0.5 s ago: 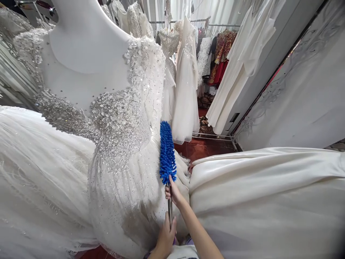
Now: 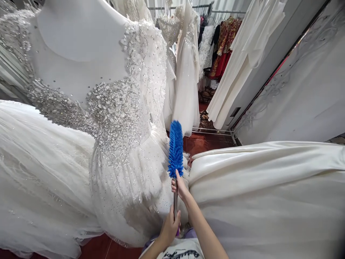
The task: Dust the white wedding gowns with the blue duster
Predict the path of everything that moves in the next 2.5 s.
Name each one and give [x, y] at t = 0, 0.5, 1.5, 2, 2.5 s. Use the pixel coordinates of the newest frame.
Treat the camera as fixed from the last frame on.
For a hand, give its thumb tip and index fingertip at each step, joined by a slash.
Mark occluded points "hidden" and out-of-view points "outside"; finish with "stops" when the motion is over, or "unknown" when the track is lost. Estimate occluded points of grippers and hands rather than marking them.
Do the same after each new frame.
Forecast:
blue duster with metal handle: [176, 164] [181, 182] [165, 162] [181, 184] [172, 172]
left hand: [180, 210]/[178, 210] [180, 219]/[177, 223] [173, 210]/[173, 210] [178, 218]/[176, 225] [172, 215]/[171, 219]

